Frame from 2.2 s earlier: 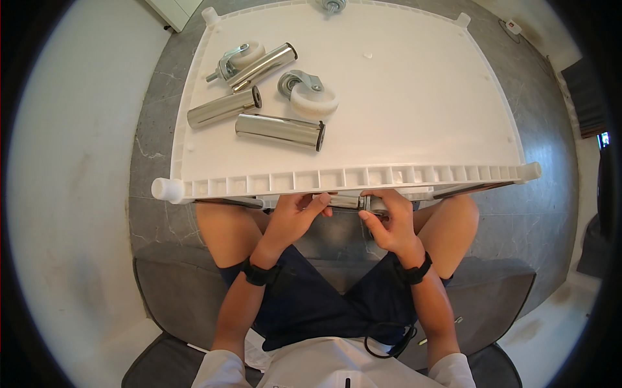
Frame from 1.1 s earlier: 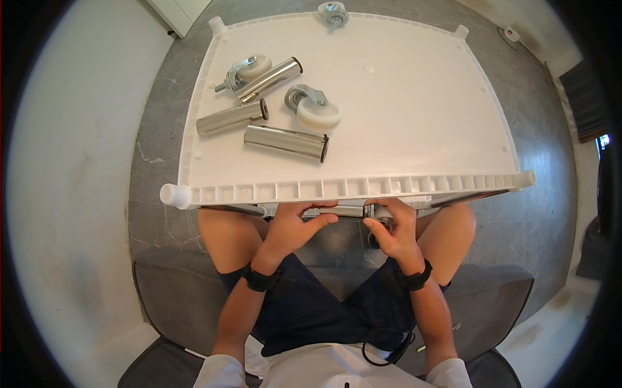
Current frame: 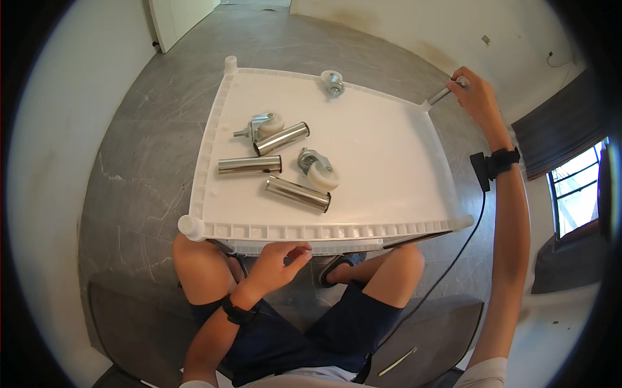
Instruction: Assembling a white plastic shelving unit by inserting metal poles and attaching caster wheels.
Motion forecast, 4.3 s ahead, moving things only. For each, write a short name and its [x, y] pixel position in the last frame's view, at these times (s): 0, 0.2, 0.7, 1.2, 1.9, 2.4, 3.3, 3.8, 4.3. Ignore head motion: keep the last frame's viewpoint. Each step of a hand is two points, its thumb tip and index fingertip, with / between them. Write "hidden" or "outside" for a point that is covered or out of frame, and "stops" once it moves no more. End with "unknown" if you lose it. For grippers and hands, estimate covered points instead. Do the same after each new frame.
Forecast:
short metal pole: [297, 194] [297, 194] [297, 194] [297, 194] [297, 194] [297, 194] [297, 194] [297, 194] [346, 301]
white caster wheel: [318, 169] [318, 169] [318, 169] [318, 169] [318, 169] [318, 169] [318, 169] [318, 169] [329, 281]
right hand: [451, 84]/[457, 83] [448, 83]/[453, 81] [450, 80]/[451, 71] [454, 84]/[456, 71] [454, 87]/[452, 76] [451, 80]/[448, 76] [441, 136]/[432, 105] [327, 214]/[316, 169] [336, 323]/[335, 300]

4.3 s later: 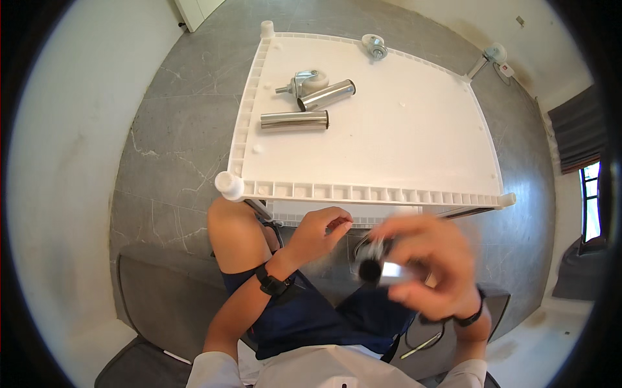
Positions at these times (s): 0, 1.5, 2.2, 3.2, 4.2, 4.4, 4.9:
short metal pole: [391, 273] [340, 218] [340, 216] [333, 214] [345, 226] [363, 265] [403, 174]
white caster wheel: [374, 249] [385, 223] [384, 220] [377, 219] [391, 231] [417, 267] [454, 182]
left hand: [349, 225]/[349, 222] [332, 214]/[333, 212] [335, 214]/[335, 211] [336, 217]/[336, 206] [346, 237]/[346, 218] [363, 270]/[376, 248] [389, 186]/[411, 162]
right hand: [377, 297]/[379, 272] [371, 229]/[372, 213] [366, 227]/[371, 212] [363, 223]/[367, 212] [373, 242]/[385, 229] [392, 271]/[410, 252] [431, 191]/[443, 164]

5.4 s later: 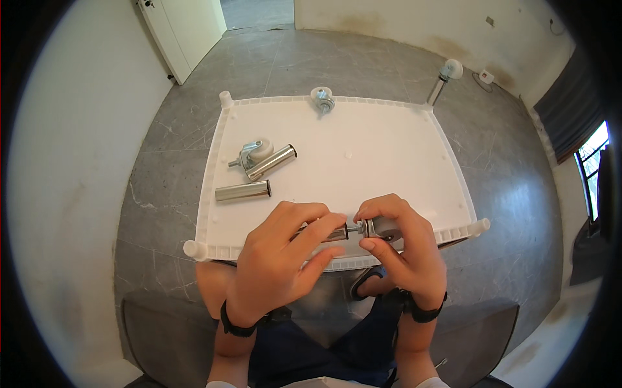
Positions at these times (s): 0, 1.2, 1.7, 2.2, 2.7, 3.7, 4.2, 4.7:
short metal pole: [323, 232] [320, 228] [320, 227] [320, 227] [331, 204] [331, 207] [322, 210] [322, 207]
white caster wheel: [380, 229] [380, 227] [379, 229] [378, 227] [384, 206] [379, 209] [374, 208] [375, 206]
left hand: [328, 246]/[339, 223] [327, 234]/[330, 211] [323, 243]/[327, 218] [326, 242]/[326, 216] [324, 222]/[331, 195] [315, 221]/[322, 194] [321, 223]/[321, 200] [322, 222]/[322, 199]
right hand: [361, 241]/[366, 215] [360, 239]/[366, 212] [359, 241]/[365, 215] [359, 242]/[363, 214] [368, 220]/[374, 192] [367, 224]/[371, 198] [363, 281]/[365, 274] [308, 360]/[308, 349]

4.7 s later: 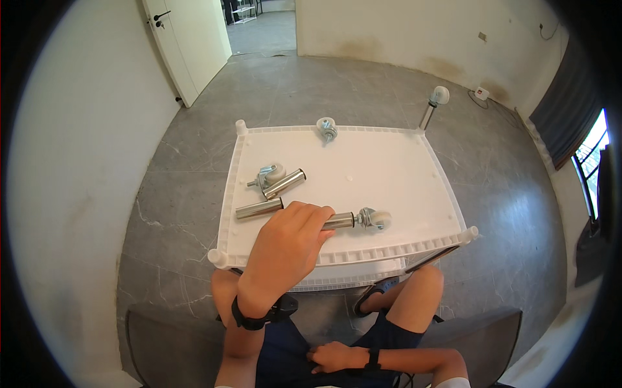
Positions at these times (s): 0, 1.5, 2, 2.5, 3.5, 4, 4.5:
short metal pole: [330, 221] [329, 222] [336, 229] [339, 224] [338, 228] stops
right hand: [315, 372]/[315, 362] [363, 236]/[364, 210] [366, 239]/[370, 217] [371, 235]/[373, 212] [367, 240]/[373, 218] stops

